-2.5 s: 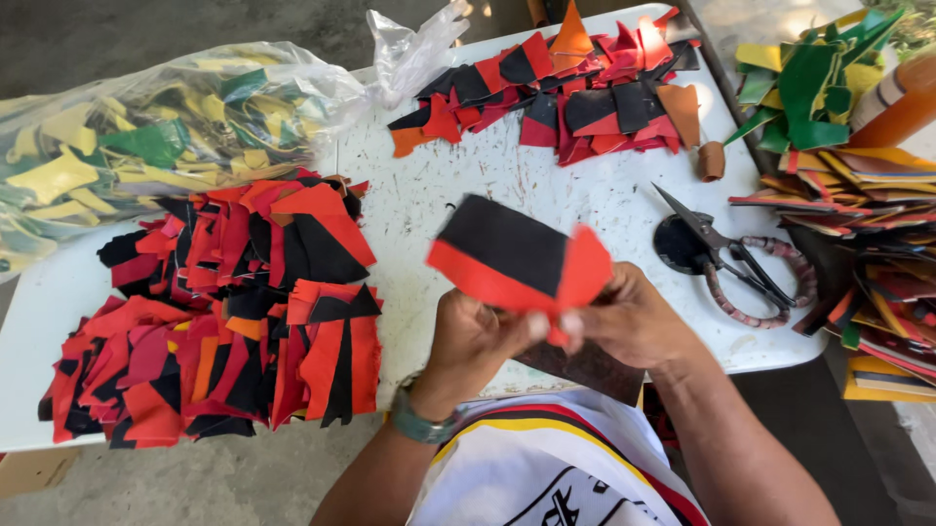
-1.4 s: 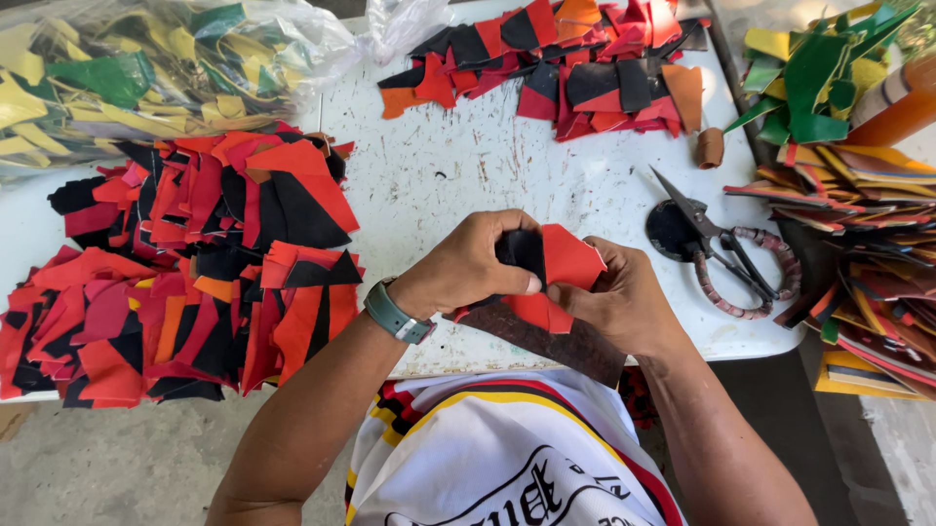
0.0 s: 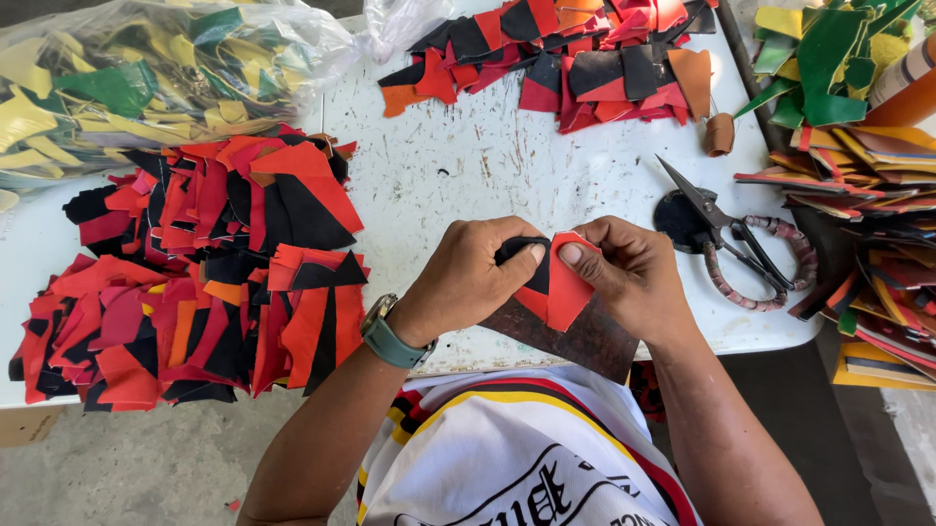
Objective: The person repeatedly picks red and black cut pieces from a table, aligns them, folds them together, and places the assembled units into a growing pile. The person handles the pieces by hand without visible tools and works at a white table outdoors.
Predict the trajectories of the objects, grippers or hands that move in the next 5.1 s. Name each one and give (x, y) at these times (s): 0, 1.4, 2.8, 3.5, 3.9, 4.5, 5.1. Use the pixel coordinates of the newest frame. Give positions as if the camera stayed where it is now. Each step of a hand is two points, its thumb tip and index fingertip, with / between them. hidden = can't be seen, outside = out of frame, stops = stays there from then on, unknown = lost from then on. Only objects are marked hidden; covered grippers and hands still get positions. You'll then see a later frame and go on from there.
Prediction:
black leather patch with red-orange border: (550, 281) (494, 260) (504, 256) (467, 250) (325, 286) stops
dark brown notched template: (573, 333) (573, 333) (573, 333) (524, 286) (498, 268) (508, 265) (504, 290)
black leather piece with red-orange triangle: (597, 76) (597, 76) (597, 76) (597, 76) (597, 76) (586, 56) (566, 170)
small black leather strip: (639, 70) (639, 70) (639, 70) (639, 70) (627, 58) (638, 38) (623, 68)
left hand: (538, 252)/(541, 250) (481, 275)/(478, 259) (492, 278)/(485, 235) (443, 248)/(421, 244) (293, 277)/(257, 256) (510, 274)/(497, 224) (510, 164)/(563, 197)
right hand: (568, 251)/(567, 253) (496, 246)/(490, 241) (516, 321)/(515, 272) (504, 303)/(524, 279) (583, 67)/(627, 47) (575, 63)/(571, 32) (576, 166)/(591, 155)

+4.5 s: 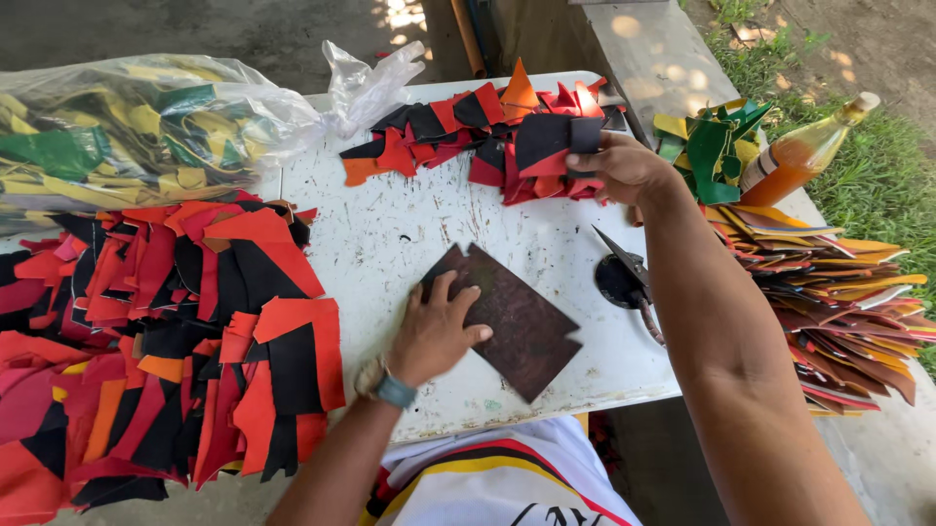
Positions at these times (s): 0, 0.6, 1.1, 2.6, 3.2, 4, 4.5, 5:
dark brown notched template: (502, 321) (592, 346) stops
black leather piece with red-orange triangle: (543, 145) (540, 237) (523, 307) (484, 342) (472, 339) (492, 347) stops
small black leather strip: (585, 134) (586, 157) hidden (537, 305) (557, 253) (510, 288) stops
left hand: (493, 331)/(477, 285) (503, 232)/(545, 260) (489, 288)/(493, 271) (517, 316)/(507, 309) (486, 303)/(475, 320) (486, 314)/(499, 312) stops
right hand: (550, 153)/(544, 129) (568, 235)/(579, 227) (580, 315)/(534, 284) (544, 292)/(546, 288) (579, 257)/(570, 225) (522, 285)/(508, 268) stops

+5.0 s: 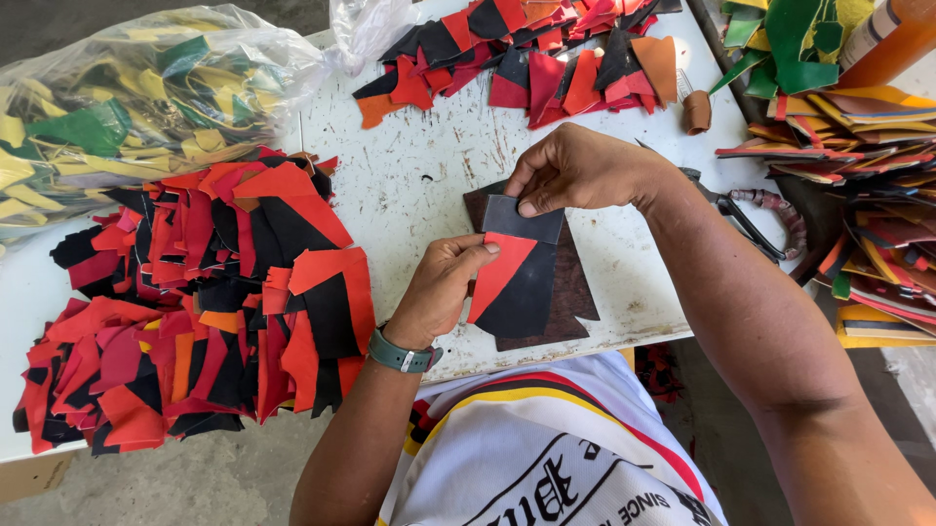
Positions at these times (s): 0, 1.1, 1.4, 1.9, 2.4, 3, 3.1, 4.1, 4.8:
black leather piece with red-orange triangle: (513, 283) (473, 175) (471, 177) (463, 178) (456, 188) (457, 196) (460, 213) (519, 282) (512, 289)
small black leather strip: (522, 219) (569, 179) (566, 179) (565, 175) (556, 181) (551, 190) (546, 196) (568, 258) (569, 262)
left hand: (492, 247)/(508, 247) (512, 214)/(504, 189) (519, 217)/(511, 198) (514, 218)/(503, 211) (507, 218)/(497, 202) (501, 231)/(492, 226) (504, 235)/(494, 254) (540, 284)/(513, 261) (531, 278)/(526, 262)
right hand: (527, 216)/(512, 197) (566, 214)/(548, 199) (559, 220)/(550, 201) (555, 216)/(548, 195) (539, 219)/(539, 208) (528, 228)/(524, 216) (520, 226)/(517, 211) (571, 281)/(558, 257) (561, 263)/(572, 254)

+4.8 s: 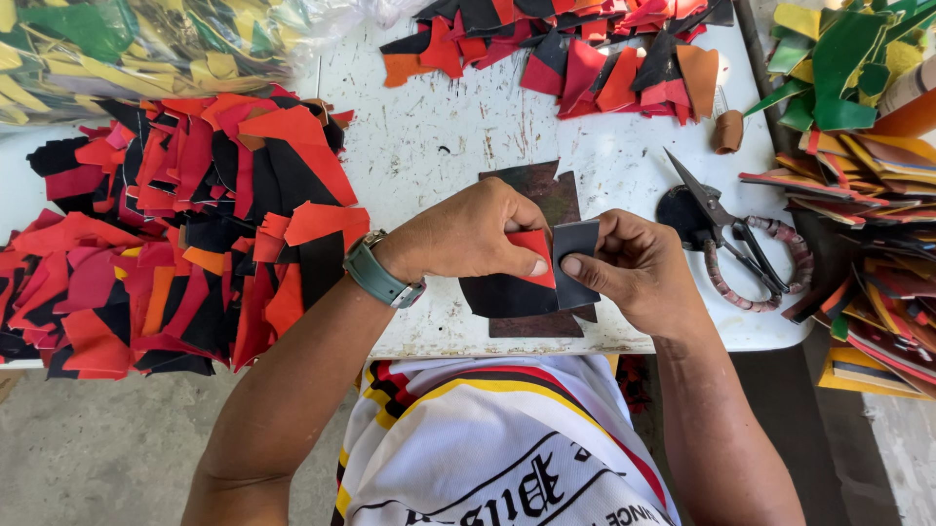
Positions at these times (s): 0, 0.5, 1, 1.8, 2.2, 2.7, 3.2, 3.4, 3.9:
black leather piece with red-orange triangle: (515, 281) (510, 288) (515, 287) (521, 285) (529, 289) (530, 282) (528, 293) (522, 310) (563, 184)
small black leather strip: (576, 263) (573, 274) (578, 271) (586, 270) (585, 277) (586, 246) (587, 266) (585, 252) (580, 217)
left hand: (537, 273)/(533, 256) (533, 280)/(534, 258) (540, 260)/(541, 256) (550, 248)/(544, 254) (551, 255)/(541, 256) (548, 250)/(543, 248) (546, 248)/(544, 247) (551, 243)/(538, 249) (516, 261)/(520, 175)
right hand: (568, 263)/(580, 255) (566, 276)/(570, 250) (576, 256)/(579, 258) (582, 244)/(571, 242) (581, 241)/(573, 254) (574, 257)/(573, 254) (580, 234)/(577, 231) (562, 247)/(564, 236) (599, 186)/(593, 178)

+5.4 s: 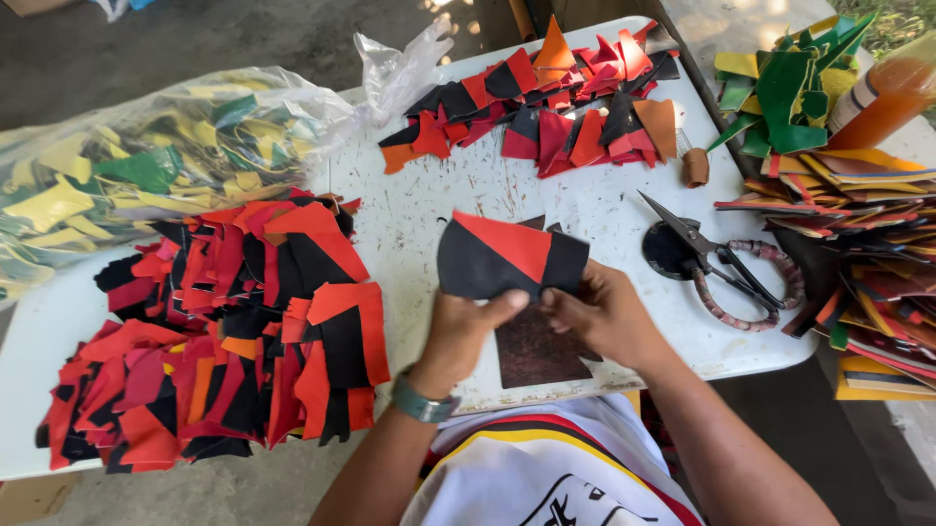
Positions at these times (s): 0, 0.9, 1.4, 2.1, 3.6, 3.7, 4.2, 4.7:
black leather piece with red-orange triangle: (494, 257) (527, 297) (388, 331) (354, 353) stops
small black leather strip: (566, 262) (581, 283) (395, 272) (355, 303) stops
crimson and black leather piece: (522, 134) (522, 134) (522, 134) (522, 134) (507, 267) (507, 267) (507, 232) (508, 229)
pointed crimson leather scrap: (554, 139) (554, 139) (554, 139) (523, 137) (566, 269) (562, 270) (533, 292) (508, 303)
left hand: (509, 289)/(504, 263) (509, 304)/(479, 258) (380, 329)/(354, 338) (435, 365)/(417, 343) (486, 306)/(497, 280) (509, 298)/(511, 283) (473, 226)/(493, 221) (410, 167)/(496, 208)
right hand: (552, 296)/(544, 284) (589, 342)/(611, 280) (588, 293)/(605, 251) (503, 139)/(519, 129) (559, 271)/(550, 256) (556, 289)/(545, 263) (542, 289)/(514, 291) (537, 299)/(500, 308)

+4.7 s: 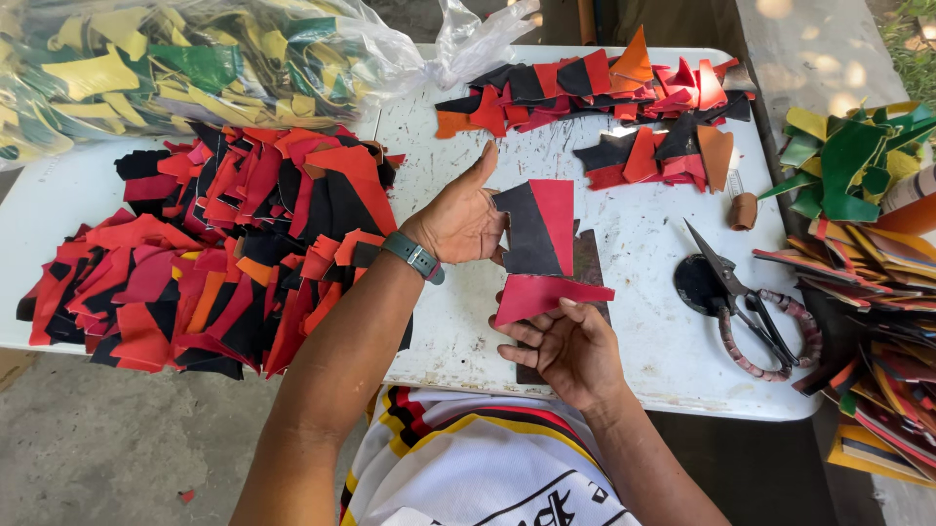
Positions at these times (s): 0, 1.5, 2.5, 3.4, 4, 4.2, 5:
crimson and black leather piece: (537, 226) (538, 292) (545, 265) (558, 218) (556, 218) (557, 217) (537, 235)
pointed crimson leather scrap: (541, 297) (597, 287) (611, 275) (562, 293) (563, 294) (562, 293) (633, 263)
left hand: (485, 138)/(553, 202) (514, 277)/(495, 284) (523, 255)/(512, 238) (527, 208)/(530, 227) (524, 210)/(528, 227) (523, 216)/(522, 229) (558, 269)/(560, 271)
right hand: (568, 300)/(529, 300) (610, 310)/(614, 281) (610, 274)/(619, 274) (558, 285)/(564, 280) (559, 285)/(570, 284) (560, 285)/(570, 282) (588, 288)/(606, 262)

